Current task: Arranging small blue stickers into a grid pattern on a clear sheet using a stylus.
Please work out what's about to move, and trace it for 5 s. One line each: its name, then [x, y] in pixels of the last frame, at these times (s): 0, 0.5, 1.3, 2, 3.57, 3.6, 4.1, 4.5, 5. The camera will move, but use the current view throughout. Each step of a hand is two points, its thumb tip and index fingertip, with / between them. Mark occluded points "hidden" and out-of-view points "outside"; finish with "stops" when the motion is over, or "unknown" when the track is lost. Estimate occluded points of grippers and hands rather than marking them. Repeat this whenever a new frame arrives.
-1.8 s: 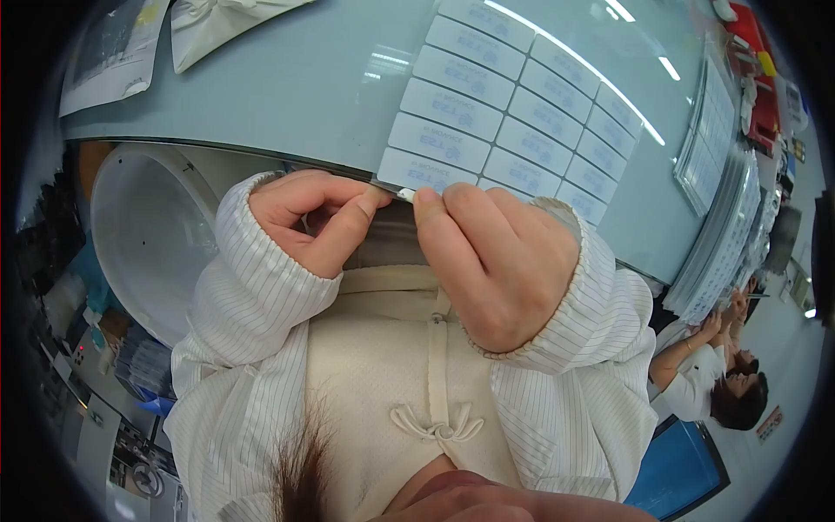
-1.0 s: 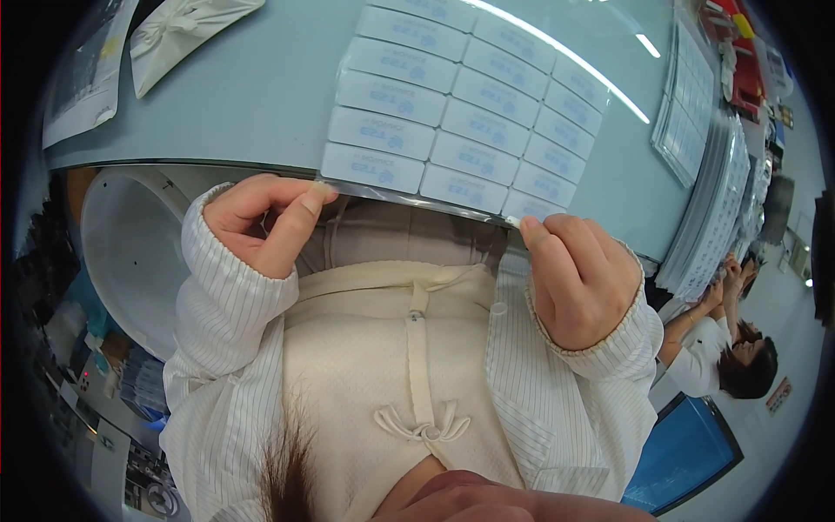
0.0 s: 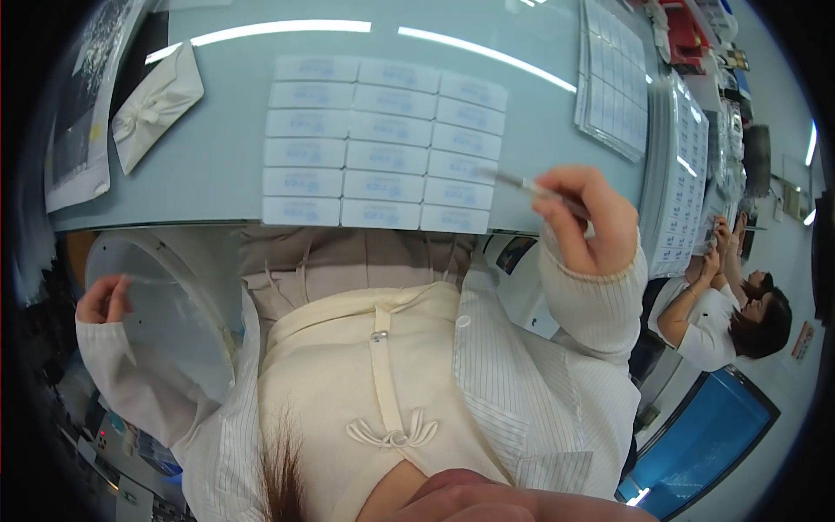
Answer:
small craft knife with white handle: [532, 188] [511, 74] [564, 154] [527, 168] [517, 161] [516, 161] [513, 155] [515, 168] [514, 204]
stacked pair of blue sticker sheets: [388, 145] [388, 145] [395, 152] [423, 170] stops
left hand: [120, 284]/[123, 286] [132, 304]/[135, 308] [378, 218]/[458, 147] [422, 234]/[491, 144] unknown
right hand: [544, 199]/[546, 189] [520, 87]/[524, 79] [567, 166]/[563, 155] [523, 180]/[538, 155] [511, 178]/[524, 153] [511, 178]/[525, 154] [511, 178]/[522, 157] [514, 190]/[523, 175] [513, 222]/[521, 213]

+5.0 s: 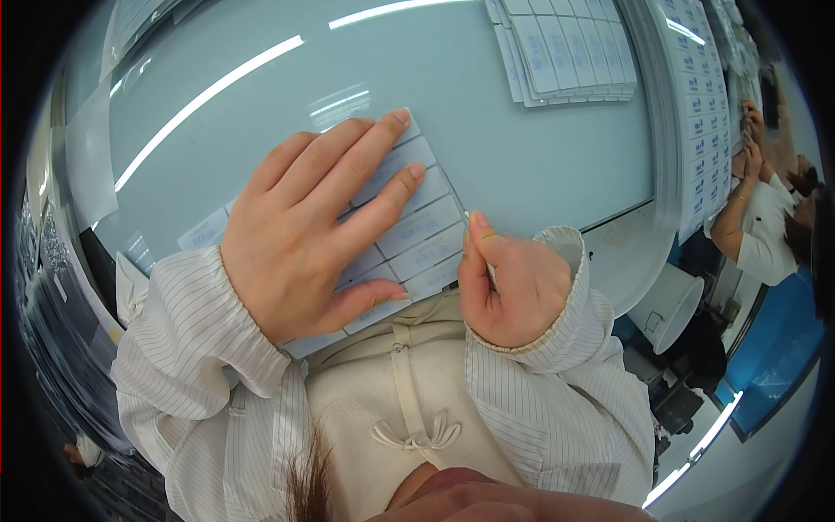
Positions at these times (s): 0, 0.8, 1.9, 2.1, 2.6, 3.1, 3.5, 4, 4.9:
small craft knife with white handle: [468, 217] [486, 271] [462, 189] [469, 190] [672, 249] [621, 201] [538, 206] [561, 236] [463, 193]
stacked pair of blue sticker sheets: [348, 235] [348, 235] [331, 233] [319, 238] [307, 235] [314, 240] [325, 254] stops
left hand: [403, 289]/[405, 171] [396, 278]/[404, 158] [334, 256]/[394, 171] [336, 276]/[371, 176] [350, 341]/[322, 214] [297, 259]/[314, 185] [322, 250]/[349, 194] [345, 228]/[362, 185] [360, 229]/[338, 226]
right hand: [476, 234]/[476, 230] [492, 282]/[493, 281] [437, 204]/[472, 175] [461, 194]/[475, 189] [659, 227]/[668, 221] [594, 175]/[611, 173] [539, 193]/[539, 177] [518, 222]/[521, 207] [471, 211]/[470, 176]

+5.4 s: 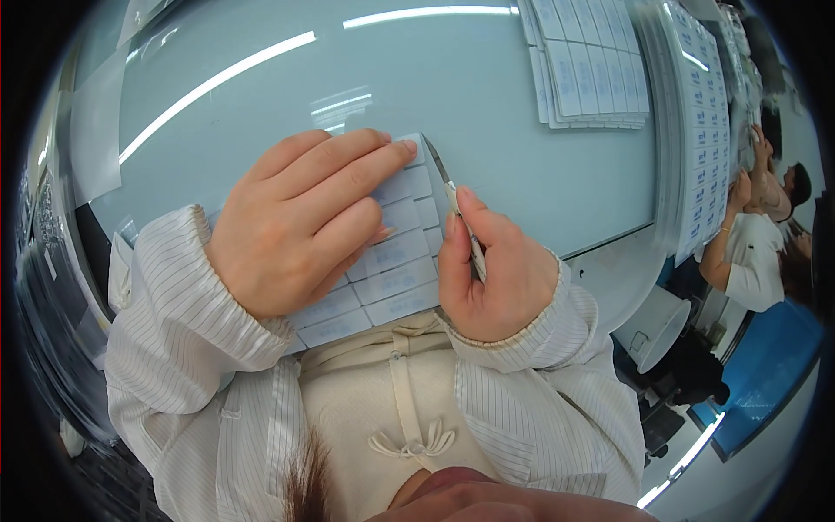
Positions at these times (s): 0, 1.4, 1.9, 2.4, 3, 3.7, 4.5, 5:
small craft knife with white handle: [454, 198] [446, 222] [454, 258] [455, 286] [488, 315] [500, 169] [485, 198] [476, 130]
thin translucent film strip: hidden [385, 255] [379, 240] [366, 214] [341, 160] [271, 201] [374, 324] hidden
left hand: [378, 228]/[346, 216] [362, 205]/[343, 202] [357, 197]/[341, 197] [346, 174]/[336, 183] [346, 143]/[341, 145] [321, 261]/[315, 227] [374, 262]/[384, 256] [174, 372]/[172, 382]
right hand: [460, 222]/[464, 194] [447, 241]/[452, 226] [458, 277]/[462, 260] [458, 300]/[462, 296] [489, 328]/[494, 317] [448, 215]/[505, 166] [405, 271]/[450, 204] [425, 168]/[461, 133]

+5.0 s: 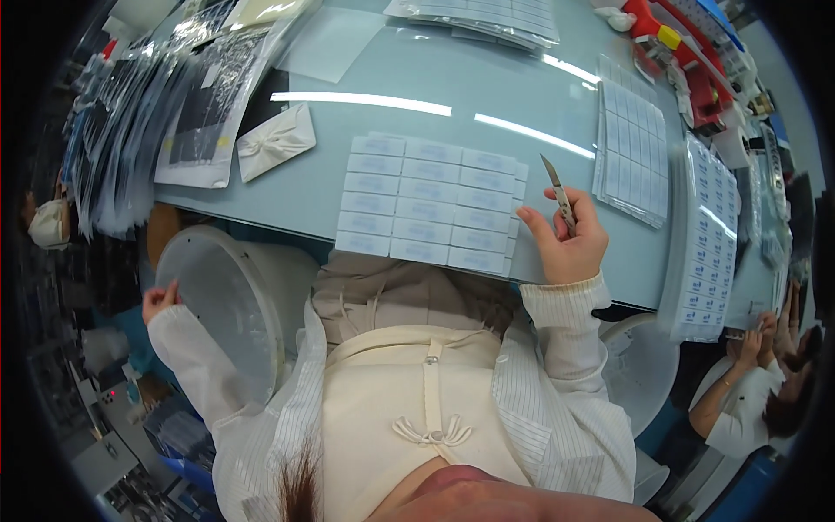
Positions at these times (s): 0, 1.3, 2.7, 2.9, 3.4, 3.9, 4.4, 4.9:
small craft knife with white handle: [562, 200] [486, 305] [580, 292] [582, 285] [610, 270] [607, 234] [582, 208] [578, 212]
stacked pair of blue sticker sheets: [429, 204] [437, 204] [618, 139] [627, 155] [638, 148] stops
clear sheet of blue stickers: hidden hidden [494, 2] [494, 2] [494, 2] [487, 1] [492, 6] outside
left hand: [181, 277]/[172, 282] [342, 234]/[352, 259] [562, 76]/[572, 61] [596, 92]/[589, 83] [541, 65]/[546, 35] [415, 21]/[433, 11] [424, 27]/[433, 19] [430, 3]/outside
right hand: [525, 211]/[553, 200] [471, 285]/[483, 242] [562, 267]/[585, 247] [559, 262]/[583, 243] [591, 246]/[597, 237] [589, 220]/[563, 222] [566, 196]/[544, 200] [560, 199]/[543, 202]

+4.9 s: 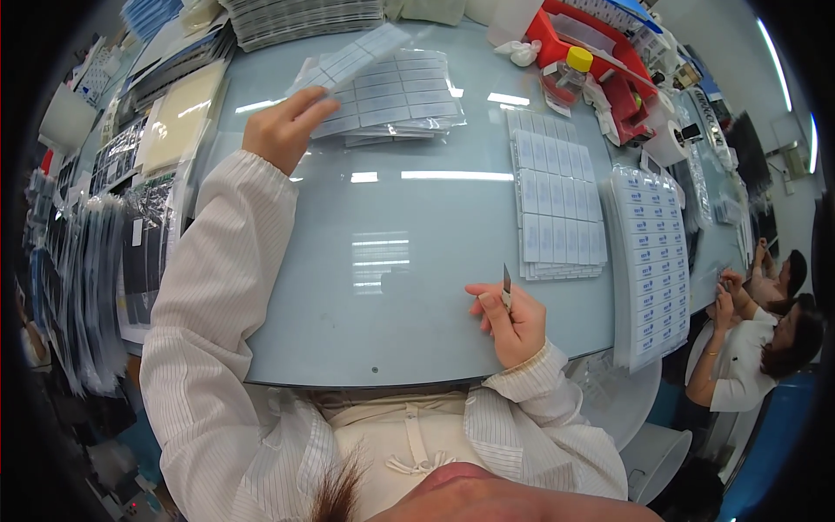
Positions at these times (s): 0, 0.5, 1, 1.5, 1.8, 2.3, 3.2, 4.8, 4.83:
small craft knife with white handle: [506, 296] [501, 305] [506, 302] [509, 299] [554, 291] [531, 289] [495, 242] [488, 254] [489, 248]
clear sheet of blue stickers: [350, 63] [363, 75] [365, 78] [353, 116] [388, 289] [384, 315] [329, 373] stops
clear sheet of blue stickers: [391, 97] [391, 97] [391, 97] [391, 97] [391, 97] [391, 97] [376, 154] [356, 298] [359, 294]
left hand: [314, 108]/[328, 97] [330, 134]/[330, 118] [295, 101]/[297, 94] [295, 222]/[307, 174] [320, 362]/[336, 343] [329, 389]/[336, 372] [298, 158]/[270, 126] [272, 303]/[285, 278] [274, 302]/[286, 279]
right hand: [485, 293]/[471, 292] [480, 298]/[469, 292] [485, 297]/[472, 293] [489, 296]/[473, 291] [531, 281]/[507, 274] [508, 284]/[500, 274] [475, 242]/[475, 231] [451, 300]/[445, 262] [455, 291]/[452, 256]

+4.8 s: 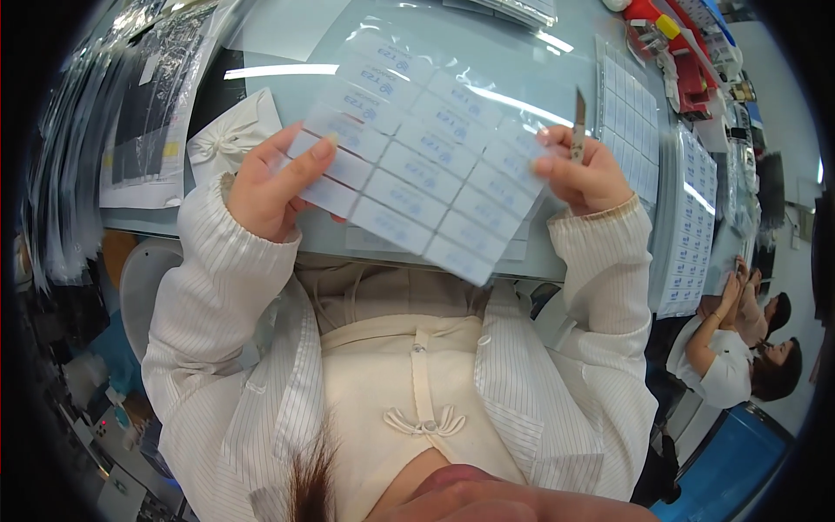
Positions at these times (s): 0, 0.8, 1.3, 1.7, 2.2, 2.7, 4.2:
small craft knife with white handle: [577, 141] [564, 132] [566, 133] [561, 133] [558, 133] [558, 133] [541, 173]
clear sheet of blue stickers: [420, 157] [447, 186] [449, 190] [448, 190] [448, 190] [448, 189] [443, 196]
left hand: [320, 140]/[333, 123] [344, 221]/[317, 230] [346, 224]/[318, 230] [345, 223]/[317, 229] [345, 225]/[314, 231] [347, 226]/[316, 232] [336, 226]/[366, 147]
right hand: [536, 173]/[529, 142] [527, 148]/[531, 131] [528, 153]/[534, 133] [527, 155]/[536, 131] [527, 155]/[540, 116] [528, 156]/[542, 117] [523, 170]/[517, 134]

